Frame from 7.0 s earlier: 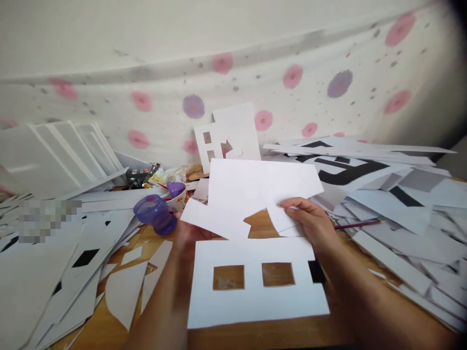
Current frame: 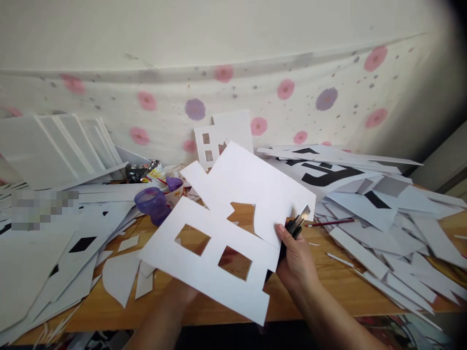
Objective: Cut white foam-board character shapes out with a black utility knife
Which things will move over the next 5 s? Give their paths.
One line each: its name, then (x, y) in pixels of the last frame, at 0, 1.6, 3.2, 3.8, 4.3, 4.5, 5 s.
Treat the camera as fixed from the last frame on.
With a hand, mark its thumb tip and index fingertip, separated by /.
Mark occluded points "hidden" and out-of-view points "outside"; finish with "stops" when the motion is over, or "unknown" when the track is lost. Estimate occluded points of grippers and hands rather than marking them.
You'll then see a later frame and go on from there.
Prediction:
white foam-board character cutout: (228, 228) (258, 258) stops
black utility knife: (287, 239) (285, 237) hidden (273, 232) (285, 228) stops
left hand: (211, 257)/(214, 239) (194, 250)/(189, 236) (274, 320)/(273, 283) (268, 305)/(269, 283) (249, 254)/(256, 257) stops
right hand: (276, 224)/(282, 223) (297, 243)/(279, 233) unknown

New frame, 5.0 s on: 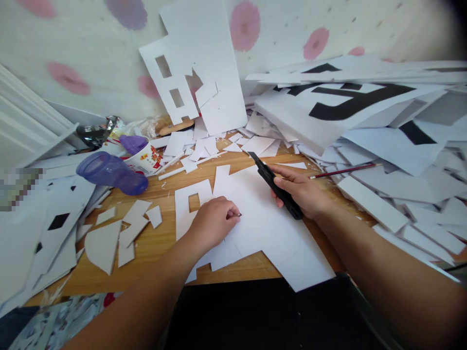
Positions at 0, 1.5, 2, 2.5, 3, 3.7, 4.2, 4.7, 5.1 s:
white foam-board character cutout: (248, 222) (248, 222) (248, 222) (248, 222) (244, 216) (240, 210) stops
black utility knife: (278, 188) (303, 231) (311, 225) (355, 249) (327, 242) (278, 235) (272, 251) (271, 268) (280, 292)
right hand: (273, 179)/(265, 168) (297, 226)/(293, 204) (304, 227)/(306, 196) (339, 213)/(323, 201) (288, 219)/(293, 205) (246, 229)/(244, 209) (244, 242)/(235, 226) (251, 253)/(235, 237) (260, 267)/(237, 252)

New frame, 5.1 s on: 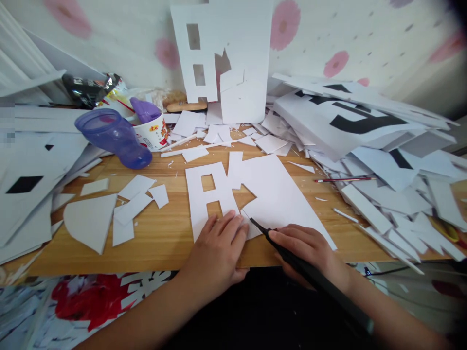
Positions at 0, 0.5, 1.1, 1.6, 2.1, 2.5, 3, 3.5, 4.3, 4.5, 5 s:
black utility knife: (310, 272) (388, 266) (380, 254) (382, 244) (366, 215) (305, 187) (294, 185) (293, 186) (289, 183) stops
small white foam-board offcut: hidden (249, 230) (246, 226) (161, 298) hidden hidden hidden hidden hidden hidden hidden
left hand: (243, 266)/(249, 227) (252, 245)/(249, 219) (248, 231)/(248, 216) (141, 316)/(175, 277) unknown
right hand: (282, 252)/(266, 235) (346, 249)/(342, 229) (343, 234)/(341, 219) (351, 231)/(352, 219) (343, 212)/(333, 201) (275, 188)/(284, 194) (266, 189)/(275, 195) stops

